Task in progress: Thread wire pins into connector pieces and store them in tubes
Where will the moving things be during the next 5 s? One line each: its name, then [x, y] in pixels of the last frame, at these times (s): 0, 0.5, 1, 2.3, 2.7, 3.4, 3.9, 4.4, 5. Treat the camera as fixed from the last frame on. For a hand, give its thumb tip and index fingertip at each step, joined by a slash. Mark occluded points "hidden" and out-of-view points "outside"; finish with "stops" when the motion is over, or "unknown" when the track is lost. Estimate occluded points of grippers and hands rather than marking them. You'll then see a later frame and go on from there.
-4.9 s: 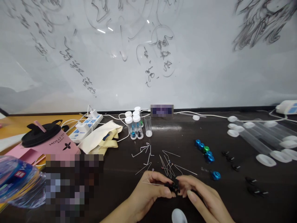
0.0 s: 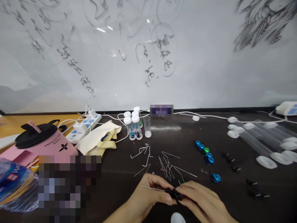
black connector piece: [175, 195] [176, 195] [175, 194] [174, 191] [174, 189] [173, 188] [173, 187] [172, 187] [170, 186]
bent metal wire pin: [157, 190] [157, 189] [157, 188] [157, 185] stops
left hand: [176, 203]/[172, 189] [176, 203]/[171, 188] [176, 203]/[170, 188] [173, 196]/[169, 186] [173, 195]/[169, 185] [173, 194]/[168, 185] [172, 194]/[167, 185] [171, 189]/[165, 181] [170, 188]/[166, 181]
right hand: [187, 202]/[180, 191] [186, 204]/[179, 190] [187, 201]/[180, 191] [189, 198]/[178, 188] [190, 198]/[179, 186] [191, 199]/[177, 188] [198, 197]/[182, 187] [192, 193]/[186, 187] [197, 178]/[189, 170]

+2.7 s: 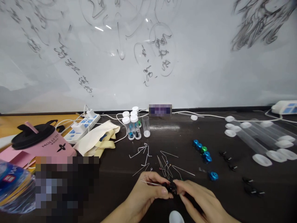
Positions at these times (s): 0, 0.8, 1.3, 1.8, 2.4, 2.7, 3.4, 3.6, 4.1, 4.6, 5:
left hand: [171, 193]/[167, 184] [171, 192]/[166, 183] [170, 192]/[166, 184] [169, 188]/[164, 180] [169, 187]/[164, 180] [169, 191]/[165, 181] stops
right hand: [188, 196]/[177, 185] [189, 197]/[175, 187] [196, 195]/[180, 185] [190, 192]/[184, 186] [194, 176]/[187, 169] [184, 191]/[177, 181] [189, 191]/[175, 182] [190, 191]/[175, 183] [191, 191]/[176, 182] [191, 193]/[176, 183] [189, 192]/[175, 182]

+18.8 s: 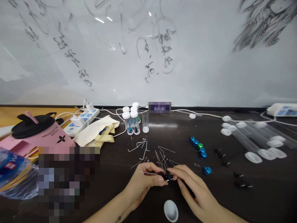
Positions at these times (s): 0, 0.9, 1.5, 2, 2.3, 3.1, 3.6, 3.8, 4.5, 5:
left hand: [165, 181]/[161, 173] [166, 181]/[161, 173] [166, 182]/[161, 174] [166, 182]/[162, 173] [166, 182]/[161, 173] [166, 182]/[161, 173] [166, 182]/[162, 173] [167, 182]/[161, 173] [166, 181]/[161, 173] [171, 187]/[166, 176]
right hand: [182, 183]/[169, 171] [182, 182]/[170, 170] [182, 182]/[169, 172] [183, 182]/[168, 172] [182, 182]/[168, 171] [182, 182]/[169, 171] [182, 183]/[169, 171] [182, 183]/[168, 171] [182, 183]/[168, 171] [175, 185]/[169, 178]

